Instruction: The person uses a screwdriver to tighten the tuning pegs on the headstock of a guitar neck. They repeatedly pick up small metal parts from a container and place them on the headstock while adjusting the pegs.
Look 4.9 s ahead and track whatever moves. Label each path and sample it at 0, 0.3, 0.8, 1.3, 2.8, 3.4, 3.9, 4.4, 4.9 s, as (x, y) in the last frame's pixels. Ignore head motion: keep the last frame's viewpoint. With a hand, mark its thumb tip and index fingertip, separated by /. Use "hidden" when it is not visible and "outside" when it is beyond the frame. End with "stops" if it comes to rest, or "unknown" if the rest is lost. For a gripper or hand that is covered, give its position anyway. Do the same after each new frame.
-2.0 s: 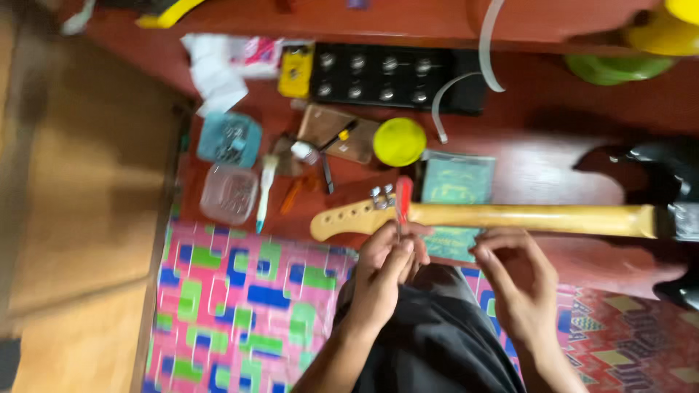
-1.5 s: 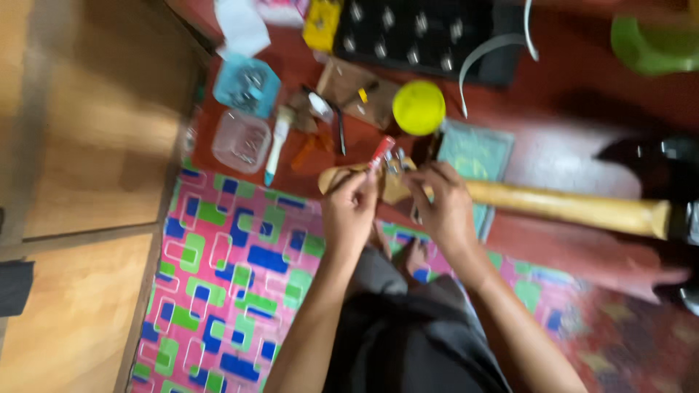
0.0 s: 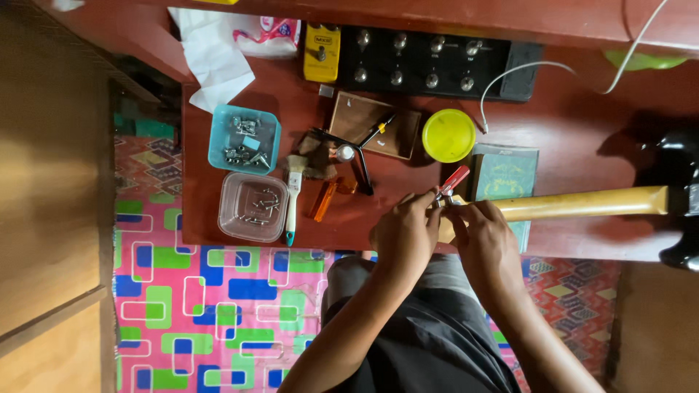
red-handled screwdriver: (446, 188) (445, 188) (468, 217) (484, 210) (523, 217) (524, 210) (504, 204) (511, 208) (499, 205)
left hand: (440, 212)/(436, 194) (436, 213)/(435, 195) (443, 227)/(447, 227) (441, 229)/(444, 231) (442, 217)/(443, 198) (441, 218)/(442, 196) (443, 215)/(445, 193) (444, 219)/(448, 191) (521, 221)/(524, 200)
right hand: (450, 218)/(450, 215) (450, 220)/(448, 217) (457, 225)/(450, 216) (473, 217)/(465, 212) (530, 211)/(525, 203) (527, 203)/(524, 198) (500, 193)/(518, 195) (487, 202)/(494, 207) (489, 220)/(485, 219)

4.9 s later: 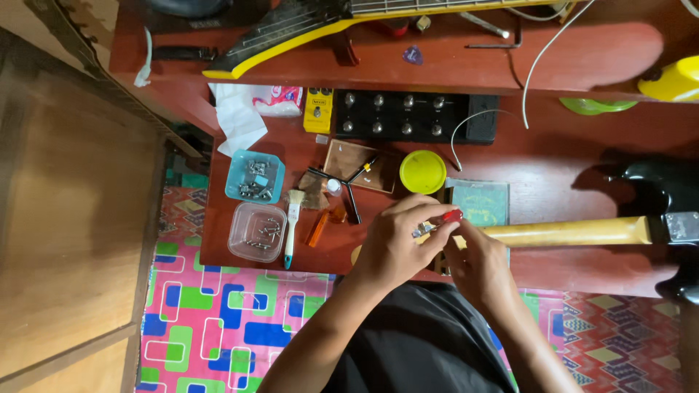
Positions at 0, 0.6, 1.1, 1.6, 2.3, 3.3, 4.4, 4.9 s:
red-handled screwdriver: (448, 218) (451, 221) hidden hidden (446, 218) hidden (429, 226) (209, 230)
left hand: (454, 225)/(455, 207) (448, 224)/(461, 213) (450, 234)/(452, 200) (450, 229)/(453, 220) (440, 224)/(454, 221) (459, 241)/(464, 236) (423, 238)/(433, 212) (213, 240)/(217, 233)
right hand: (451, 236)/(447, 236) (467, 234)/(457, 218) (455, 222)/(456, 208) (442, 220)/(454, 210) (459, 218)/(459, 220) (459, 223)/(481, 223) (470, 212)/(449, 239) (264, 194)/(260, 195)

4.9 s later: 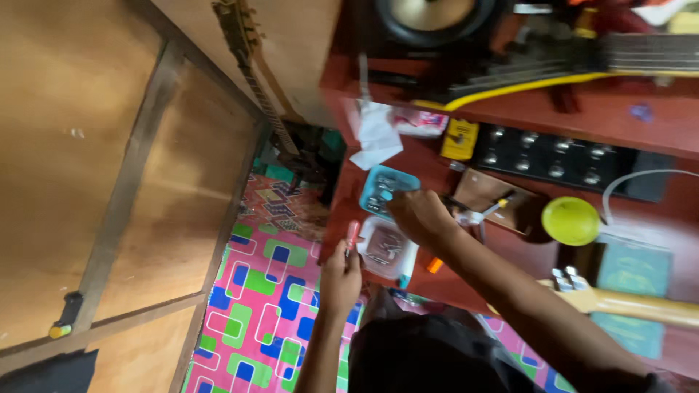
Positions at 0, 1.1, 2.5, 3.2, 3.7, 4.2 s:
red-handled screwdriver: (351, 239) (486, 286) (543, 268) (529, 276) (375, 250) (345, 204)
chrome tuning peg: hidden (508, 296) (556, 286) (546, 283) stops
left hand: (356, 250)/(354, 243) (507, 303)/(506, 283) (553, 271)/(537, 264) (545, 281)/(529, 271) (384, 260)/(381, 254) (352, 206)/(352, 212)
right hand: (401, 213)/(397, 214) (493, 305)/(488, 288) (560, 300)/(564, 293) (596, 320)/(594, 312) (468, 274)/(476, 269) (409, 193)/(410, 199)

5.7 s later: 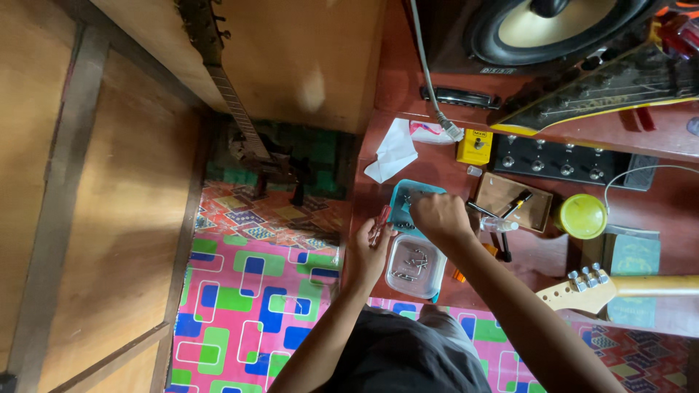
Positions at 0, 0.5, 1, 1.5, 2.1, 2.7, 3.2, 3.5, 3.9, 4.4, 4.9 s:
red-handled screwdriver: (381, 223) (381, 225) (414, 242) (581, 315) (599, 304) (583, 293) (588, 294) (585, 292) (593, 291) (600, 296) (667, 300)
left hand: (396, 223)/(389, 223) (397, 224)/(391, 224) (425, 255)/(419, 249) (592, 321)/(597, 318) (594, 307)/(606, 300) (579, 299)/(584, 291) (581, 299)/(587, 291) (584, 300)/(585, 290) (595, 299)/(594, 288) (594, 299)/(598, 293) (584, 302)/(591, 294)
right hand: (423, 210)/(423, 218) (411, 196)/(408, 204) (445, 233)/(438, 239) (590, 320)/(580, 318) (607, 304)/(608, 297) (592, 304)/(602, 300) (597, 306)/(610, 311) (595, 303)/(606, 305) (610, 308)/(610, 310) (605, 306)/(597, 301) (692, 294)/(680, 292)

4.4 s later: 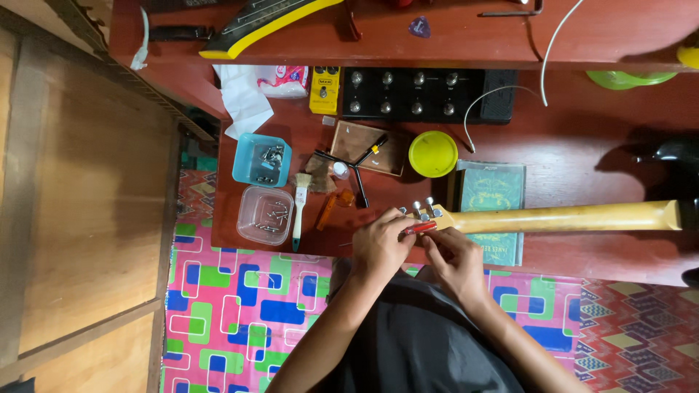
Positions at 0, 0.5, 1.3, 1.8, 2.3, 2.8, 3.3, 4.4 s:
red-handled screwdriver: (418, 228) (465, 224) (483, 220) (474, 219) (464, 222) (458, 221) (446, 231) (437, 224)
left hand: (413, 232)/(415, 226) (410, 237)/(412, 228) (412, 230)/(414, 224) (412, 230)/(415, 225) (409, 227)/(415, 220) (406, 231)/(413, 220) (410, 233)/(410, 221) (441, 234)/(440, 203)
right hand: (425, 239)/(421, 235) (485, 215)/(480, 215) (497, 221)/(505, 213) (485, 219)/(495, 210) (439, 224)/(462, 214) (442, 219)/(454, 210) (434, 229)/(444, 223) (455, 225)/(435, 222)

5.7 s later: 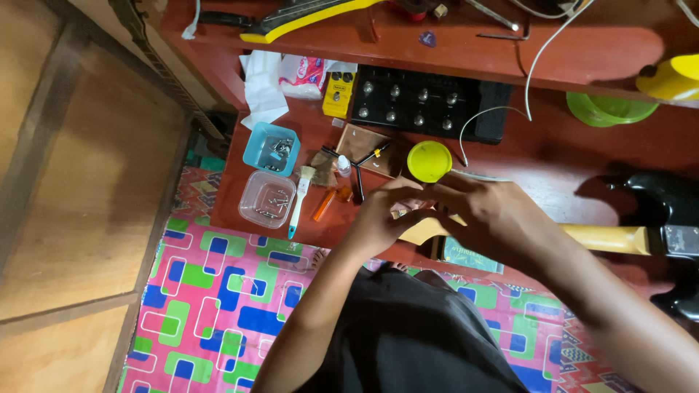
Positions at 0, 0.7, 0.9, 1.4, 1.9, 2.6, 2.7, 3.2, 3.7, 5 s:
red-handled screwdriver: (426, 202) (423, 201) (422, 201) (422, 204) (422, 207) (582, 195) (607, 211) outside hidden hidden
black electric guitar with maple neck: (612, 239) (612, 239) (612, 239) (612, 239) (612, 239) (612, 239) (612, 239) (610, 238) (613, 236) (599, 228)
left hand: (434, 211)/(433, 197) (423, 211)/(421, 184) (429, 207)/(428, 197) (427, 221)/(425, 216) (419, 211)/(419, 208) (361, 217)/(352, 204) (368, 221)/(358, 211) (398, 221)/(388, 208) (489, 296)/(433, 249) (478, 263)/(423, 236)
right hand: (429, 211)/(436, 209) (426, 195)/(431, 190) (422, 207)/(420, 191) (460, 220)/(439, 206) (421, 212)/(432, 201) (624, 188)/(600, 196) (656, 212)/(652, 224) outside (549, 273)/(549, 228) (556, 246)/(552, 218)

